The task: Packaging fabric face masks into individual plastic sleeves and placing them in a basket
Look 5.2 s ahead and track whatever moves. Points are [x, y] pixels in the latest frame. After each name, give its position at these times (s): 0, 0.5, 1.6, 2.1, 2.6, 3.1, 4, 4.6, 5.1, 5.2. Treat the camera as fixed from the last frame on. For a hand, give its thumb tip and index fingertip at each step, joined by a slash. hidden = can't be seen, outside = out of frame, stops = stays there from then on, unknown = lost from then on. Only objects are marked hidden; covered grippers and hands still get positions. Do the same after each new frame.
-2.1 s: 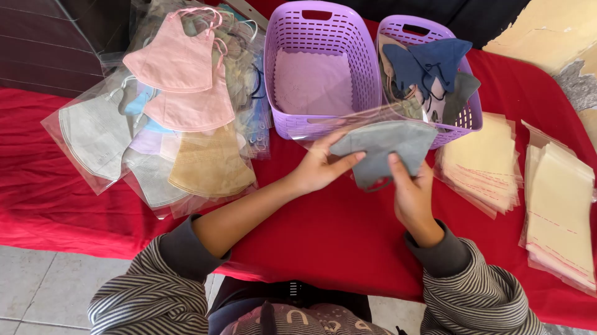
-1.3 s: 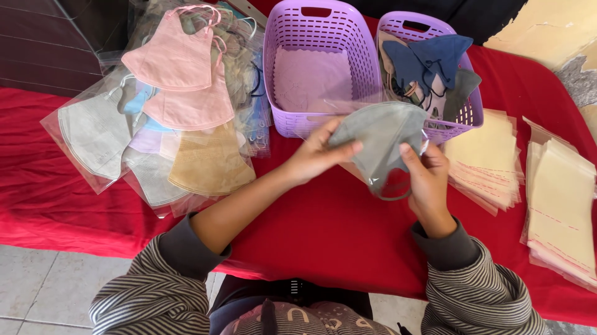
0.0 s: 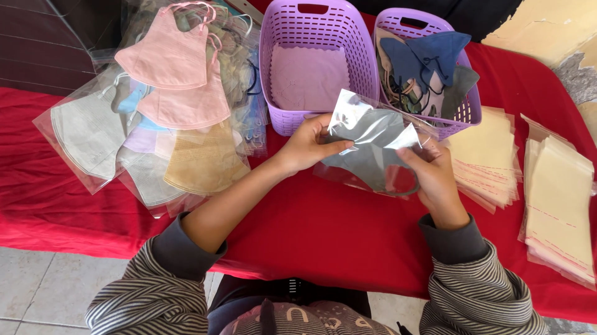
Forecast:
gray fabric mask: [371, 144] [346, 111] [161, 104] [159, 100] [158, 102] [169, 101] stops
clear plastic sleeve: [371, 140] [345, 114] [164, 100] [162, 96] [161, 97] [174, 97] stops
blue fabric mask: [402, 61] [402, 61] [405, 60] [404, 58] [424, 70] [393, 87] [337, 130] [335, 132] [339, 149] [342, 144]
clear plastic sleeve: hidden hidden hidden hidden hidden hidden [471, 149] [473, 149] [472, 82] [429, 94]
left hand: [353, 145]/[356, 123] [327, 100]/[320, 85] [224, 73]/[193, 46] [233, 62]/[196, 45] [238, 61]/[199, 41] [296, 66]/[307, 104] [332, 112]/[334, 112] [333, 115]/[334, 111] [342, 128]/[343, 120] [341, 129]/[346, 117]
right hand: [391, 146]/[399, 139] [414, 134]/[414, 124] [416, 84]/[420, 76] [410, 80]/[413, 76] [449, 57]/[446, 66] [425, 96]/[415, 104] [466, 139]/[471, 140] [475, 139]/[480, 139] [473, 120]/[464, 120] [426, 129]/[427, 130]

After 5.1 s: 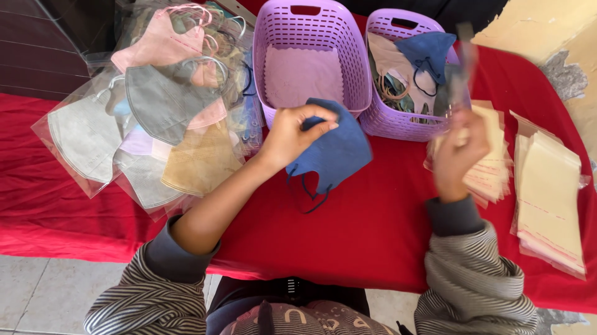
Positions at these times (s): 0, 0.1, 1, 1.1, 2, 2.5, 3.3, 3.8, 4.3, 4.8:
blue fabric mask: [334, 146] [336, 141] [361, 125] [366, 123] [406, 110] [386, 120] [360, 133] [363, 136] [366, 123] [365, 123]
clear plastic sleeve: [461, 79] [420, 91] [335, 104] [335, 103] [309, 88] [318, 92] [332, 105] [336, 110] [357, 109] [363, 114]
left hand: [336, 126]/[337, 118] [335, 127]/[340, 115] [329, 109]/[339, 101] [327, 108]/[340, 100] [307, 99]/[325, 85] [333, 119]/[331, 90] [346, 133]/[347, 128] [350, 142]/[351, 134] [341, 129]/[343, 119] [342, 131]/[344, 122]
right hand: [463, 116]/[455, 117] [418, 126]/[419, 126] [360, 147]/[368, 135] [371, 139]/[374, 131] [419, 129]/[426, 123] [394, 136]/[400, 129] [373, 143]/[379, 136] [372, 146]/[378, 141] [377, 141]/[390, 123] [380, 138]/[383, 141]

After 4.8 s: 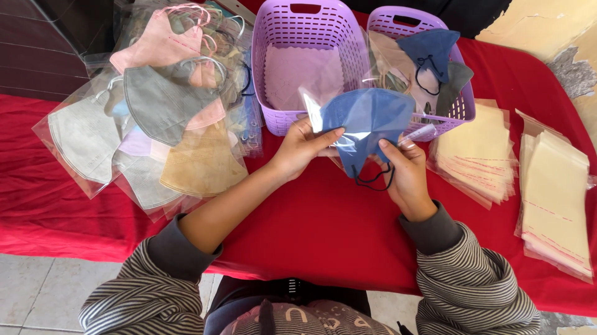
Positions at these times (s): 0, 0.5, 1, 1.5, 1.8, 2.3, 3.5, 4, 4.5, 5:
blue fabric mask: [367, 123] [362, 128] [361, 129] [361, 128] [369, 122] [364, 134] [168, 31] [158, 35] stops
clear plastic sleeve: [364, 114] [354, 116] [357, 115] [363, 120] [372, 122] [369, 127] [177, 31] [168, 36] stops
clear plastic sleeve: hidden hidden hidden hidden hidden hidden [469, 139] [489, 82] [346, 107] [331, 103]
left hand: [343, 131]/[345, 121] [342, 136]/[345, 129] [343, 136]/[345, 127] [345, 135]/[343, 130] [339, 127]/[340, 119] [344, 133]/[345, 123] [204, 51]/[180, 42] [254, 62]/[263, 67] [344, 138]/[345, 114] [319, 105]/[326, 89]
right hand: [382, 138]/[385, 140] [376, 139]/[378, 144] [370, 144]/[376, 138] [373, 143]/[382, 132] [387, 136]/[393, 133] [375, 143]/[387, 129] [475, 136]/[482, 134] [483, 110]/[471, 113] [344, 152]/[346, 148] [431, 77]/[430, 53]

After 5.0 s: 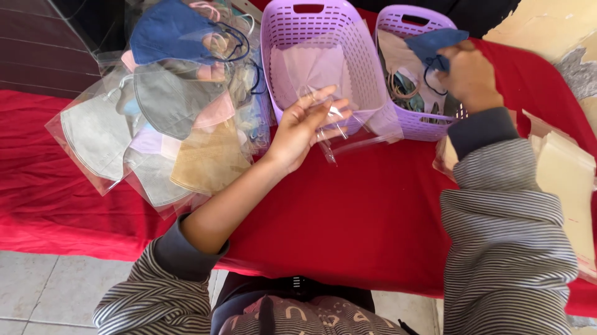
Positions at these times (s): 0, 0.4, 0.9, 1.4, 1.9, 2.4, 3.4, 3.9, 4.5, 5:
blue fabric mask: [434, 45] [434, 44] [436, 44] [421, 78] [422, 70] [392, 157] [384, 124] [379, 123] [383, 124] [395, 129]
clear plastic sleeve: [340, 102] [339, 93] [338, 91] [339, 92] [340, 93] [319, 77] [344, 80] [345, 78] [355, 87] [370, 104]
left hand: [328, 105]/[335, 89] [327, 103]/[333, 88] [327, 102]/[333, 87] [327, 103]/[333, 88] [327, 102]/[334, 87] [312, 93]/[318, 76] [339, 121]/[339, 93] [354, 139]/[350, 106] [357, 145]/[355, 121] [372, 166]/[372, 145]
right hand: [438, 77]/[438, 53] [444, 62]/[436, 62] [441, 83]/[430, 76] [454, 79]/[441, 89] [438, 87]/[446, 80] [408, 140]/[409, 125] [410, 124]/[416, 118] [399, 132]/[410, 132] [403, 135]/[412, 143] [383, 134]/[405, 121]

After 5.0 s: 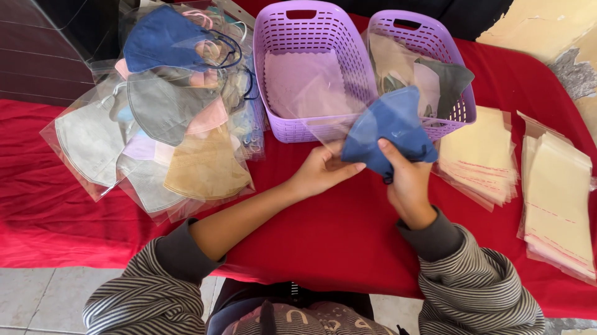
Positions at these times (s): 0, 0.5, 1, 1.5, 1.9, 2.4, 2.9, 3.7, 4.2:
blue fabric mask: [388, 130] [399, 128] [391, 123] [390, 121] [396, 110] [378, 123] [381, 126] [360, 139] [358, 138]
clear plastic sleeve: [364, 107] [380, 106] [373, 107] [385, 116] [387, 102] [365, 111] [361, 121] [363, 136] [365, 139]
left hand: [366, 167]/[366, 146] [322, 118]/[337, 111] [342, 142]/[348, 123] [351, 150]/[356, 135] [355, 159]/[358, 144] [365, 173]/[366, 171] [324, 139]/[341, 112] [344, 144]/[344, 128] [344, 145]/[341, 138]
right hand: [377, 136]/[398, 122] [400, 140]/[410, 117] [408, 140]/[410, 140] [398, 136]/[404, 127] [397, 134]/[403, 126] [383, 144]/[387, 141] [394, 145]/[402, 135] [380, 148]/[387, 138] [376, 160]/[382, 150]

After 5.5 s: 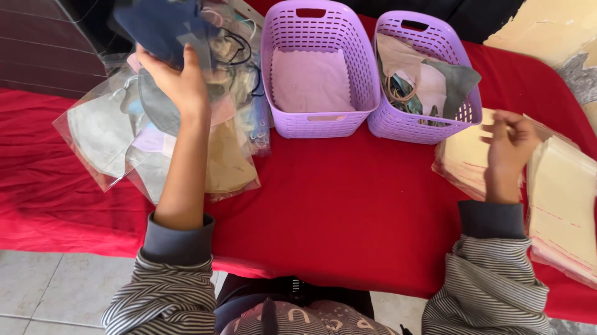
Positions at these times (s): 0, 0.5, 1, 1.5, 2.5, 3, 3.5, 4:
blue fabric mask: [163, 30] [174, 42] [171, 46] [168, 58] stops
clear plastic sleeve: [170, 35] [178, 42] [175, 44] [170, 49] stops
clear plastic sleeve: hidden [474, 145] [518, 98] [411, 86] [348, 104] [349, 93] [325, 91] [317, 100]
pale pinkish-beige fabric mask: [399, 57] [399, 57] [399, 57] [399, 57] [400, 54] [393, 44] [403, 99] [375, 143]
left hand: [187, 45]/[140, 38] [198, 60]/[190, 54] [208, 42]/[179, 32] [350, 134]/[355, 131] [341, 120]/[343, 105] [341, 115]/[340, 102] [326, 114]/[331, 106] [326, 112]/[327, 99]
right hand: [499, 113]/[498, 115] [458, 144]/[468, 144] [516, 113]/[516, 123] [414, 134]/[409, 138] [408, 70]/[415, 65] [403, 57]/[405, 47] [429, 130]/[437, 109] [388, 157]/[394, 139]

